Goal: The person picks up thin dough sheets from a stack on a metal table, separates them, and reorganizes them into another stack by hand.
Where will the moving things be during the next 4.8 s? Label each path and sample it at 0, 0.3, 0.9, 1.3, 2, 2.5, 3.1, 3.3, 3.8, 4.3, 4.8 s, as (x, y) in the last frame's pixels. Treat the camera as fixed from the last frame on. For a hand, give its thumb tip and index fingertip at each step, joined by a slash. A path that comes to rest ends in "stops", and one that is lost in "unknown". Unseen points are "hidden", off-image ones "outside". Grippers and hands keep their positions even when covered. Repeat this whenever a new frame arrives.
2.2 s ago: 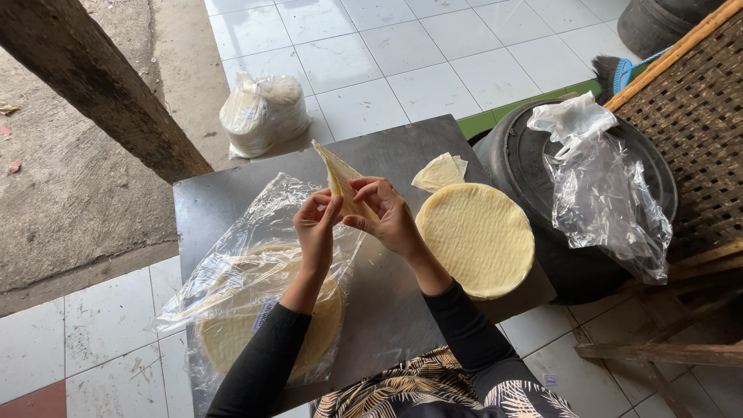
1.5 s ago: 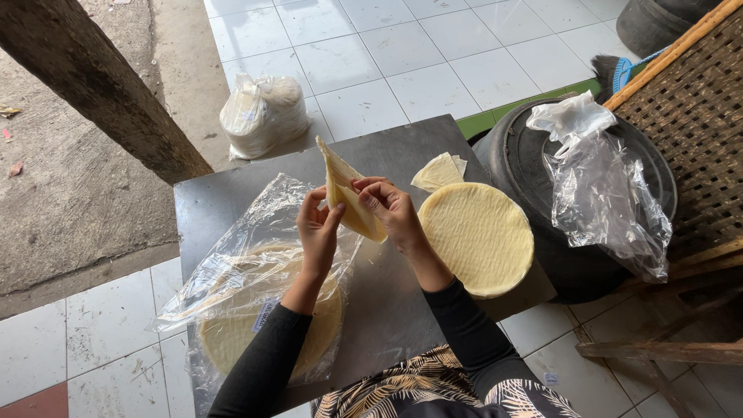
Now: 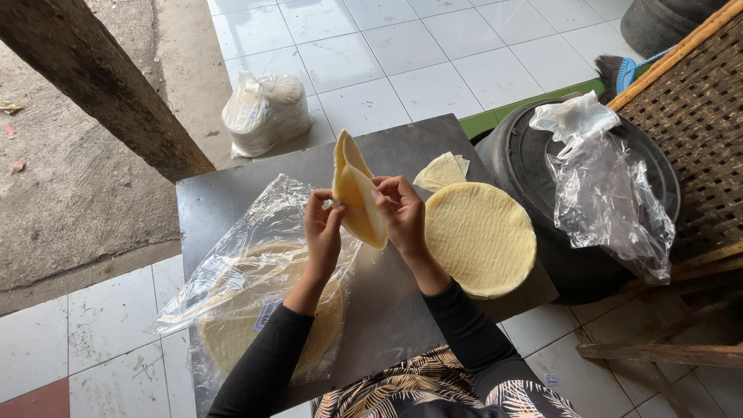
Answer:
bunch of thin round dough sheets: (355, 194) (353, 192) (368, 203) (364, 200) (360, 199) (357, 196) (337, 176) (338, 176) (328, 195) (344, 201) (348, 206)
thin round dough sheet: hidden hidden hidden hidden hidden hidden (414, 160) (442, 171) (555, 196) (468, 236) (473, 236)
left hand: (343, 205)/(340, 199) (342, 208)/(334, 180) (362, 210)/(359, 182) (349, 209)/(351, 188) (338, 200)/(344, 206) (357, 222)/(354, 214) (293, 191)/(301, 184) (292, 189)/(300, 181) (283, 190)/(293, 182) (303, 191)/(310, 189) (309, 191)/(312, 194)
right hand: (374, 192)/(375, 191) (354, 213)/(361, 213) (369, 197)/(370, 194) (379, 191)/(370, 189) (362, 205)/(362, 208) (355, 219)/(369, 178) (456, 166)/(434, 153) (502, 173)/(482, 155) (617, 164)/(580, 151) (506, 220)/(506, 214) (509, 215)/(515, 201)

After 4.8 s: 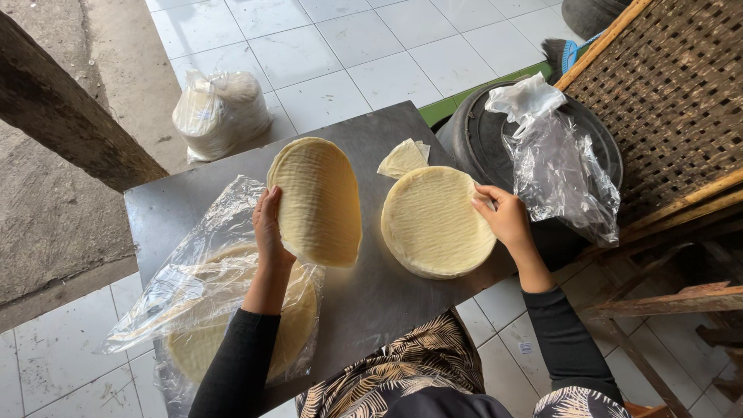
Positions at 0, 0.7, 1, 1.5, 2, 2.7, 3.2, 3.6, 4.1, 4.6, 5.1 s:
bunch of thin round dough sheets: (315, 202) (330, 203) (342, 204) (326, 211) (317, 212) (310, 214) (314, 214) (311, 212) (317, 213) (332, 218) (344, 231)
thin round dough sheet: (438, 221) (427, 232) (427, 232) (427, 232) (427, 232) hidden hidden hidden hidden hidden hidden
thin round dough sheet: hidden hidden hidden (362, 219) (485, 201) (438, 224) (439, 222) (440, 222) (437, 221) (434, 231) (434, 231)
left hand: (274, 190)/(277, 193) (297, 193)/(307, 192) (341, 216)/(336, 209) (304, 199)/(305, 195) (274, 195)/(276, 193) (276, 194)/(272, 194) (280, 197)/(279, 192) (277, 197)/(279, 186) (284, 195)/(287, 189) (302, 200)/(310, 199) (340, 233)/(342, 233)
right hand: (472, 200)/(476, 186) (319, 255)/(343, 197) (325, 250)/(358, 194) (408, 196)/(382, 190) (571, 175)/(546, 157) (471, 204)/(469, 194) (476, 209)/(486, 185) (477, 214)/(496, 184) (469, 211)/(497, 180) (340, 253)/(353, 210) (352, 255)/(344, 237)

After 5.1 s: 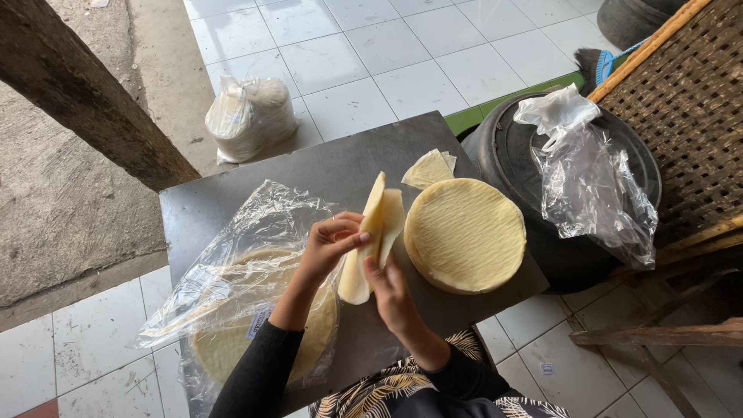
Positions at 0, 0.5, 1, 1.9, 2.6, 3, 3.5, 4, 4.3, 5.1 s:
bunch of thin round dough sheets: (366, 236) (343, 214) (342, 213) (360, 224) (367, 226) stops
thin round dough sheet: (391, 224) (442, 185) (466, 233) stops
left hand: (362, 237)/(364, 237) (306, 203)/(319, 197) (303, 199)/(310, 195) (338, 204)/(338, 209) (363, 219)/(365, 224) (368, 226)/(371, 225) (368, 224)/(371, 223) (370, 226)/(370, 228) stops
right hand: (372, 260)/(365, 241) (504, 168)/(486, 152) (489, 201)/(489, 189) (388, 230)/(388, 216) (375, 222)/(378, 220) (372, 227)/(379, 218) (379, 221)/(379, 216) (390, 218)/(379, 217) (374, 227)/(382, 222) (381, 225)/(383, 222)

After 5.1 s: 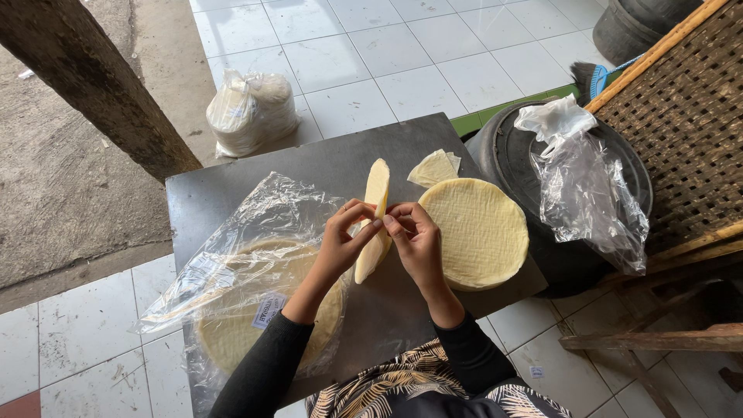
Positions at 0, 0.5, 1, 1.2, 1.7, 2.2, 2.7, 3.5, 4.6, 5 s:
bunch of thin round dough sheets: (375, 221) (376, 222) (374, 221) (375, 220) (371, 216) (359, 215) (353, 210) (360, 249) (345, 212) (341, 207)
thin round dough sheet: hidden hidden hidden hidden (388, 216) (379, 216) (378, 217) (375, 250) (536, 257) (462, 227)
left hand: (380, 223)/(376, 222) (375, 220)/(373, 222) (369, 219)/(369, 222) (371, 216)/(369, 221) (360, 209)/(362, 213) (344, 206)/(361, 205) (330, 201)/(354, 197) (360, 223)/(376, 214) (309, 193)/(319, 179) (306, 188)/(315, 171)
right hand: (387, 219)/(389, 216) (389, 218)/(388, 215) (391, 219)/(387, 215) (388, 218)/(384, 218) (401, 213)/(396, 211) (395, 210)/(387, 207) (398, 210)/(399, 203) (387, 241)/(381, 233) (541, 196)/(540, 185) (481, 194)/(485, 191)

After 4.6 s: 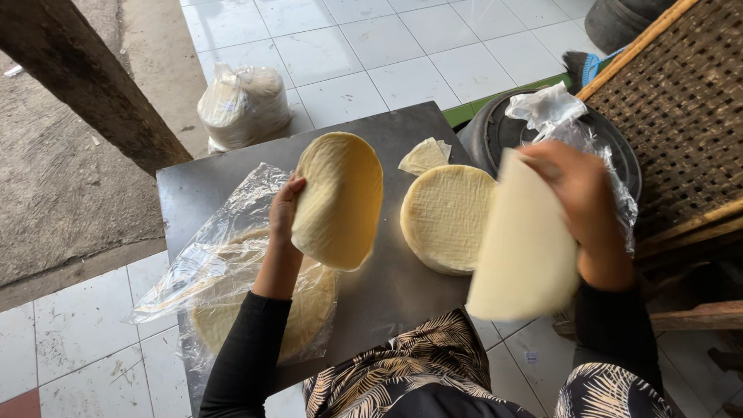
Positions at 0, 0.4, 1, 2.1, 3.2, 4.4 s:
bunch of thin round dough sheets: (338, 201) (334, 195) (336, 195) (349, 202) (368, 196) (358, 212)
thin round dough sheet: (525, 238) (456, 214) stops
left hand: (301, 181)/(311, 168) (298, 177)/(307, 160) (295, 178)/(301, 167) (320, 182)/(324, 185) (357, 196)/(358, 196) (359, 202)/(369, 202)
right hand: (529, 178)/(529, 168) (473, 181)/(477, 178) (487, 180)/(493, 178) (348, 202)/(352, 182) (346, 222)/(372, 191) (390, 215)/(374, 197)

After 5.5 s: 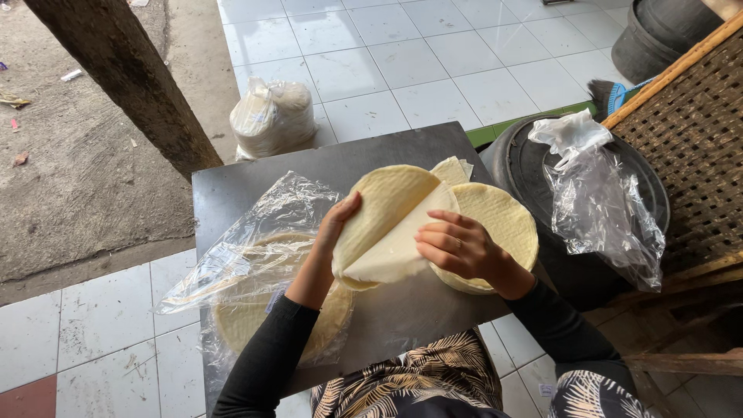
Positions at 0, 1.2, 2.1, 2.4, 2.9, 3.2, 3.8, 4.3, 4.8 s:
bunch of thin round dough sheets: (377, 209) (361, 206) (364, 211) (363, 211) (374, 210) (378, 204) (394, 205) (393, 205) (399, 218)
thin round dough sheet: (403, 242) (616, 230) (476, 233) (476, 232) (485, 231) stops
left hand: (356, 192)/(375, 198) (327, 189)/(347, 186) (330, 190)/(346, 189) (330, 191)/(344, 190) (342, 192)/(346, 195) (354, 195)/(358, 200) (377, 206)/(382, 208) (377, 211)/(381, 211) (381, 216)/(392, 213)
right hand: (421, 249)/(422, 244) (613, 171)/(638, 162) (508, 197)/(510, 199) (511, 197)/(515, 196) (425, 216)/(429, 207) (379, 230)/(386, 211) (386, 217)/(394, 202) (392, 215)/(394, 205) (406, 231)/(396, 228)

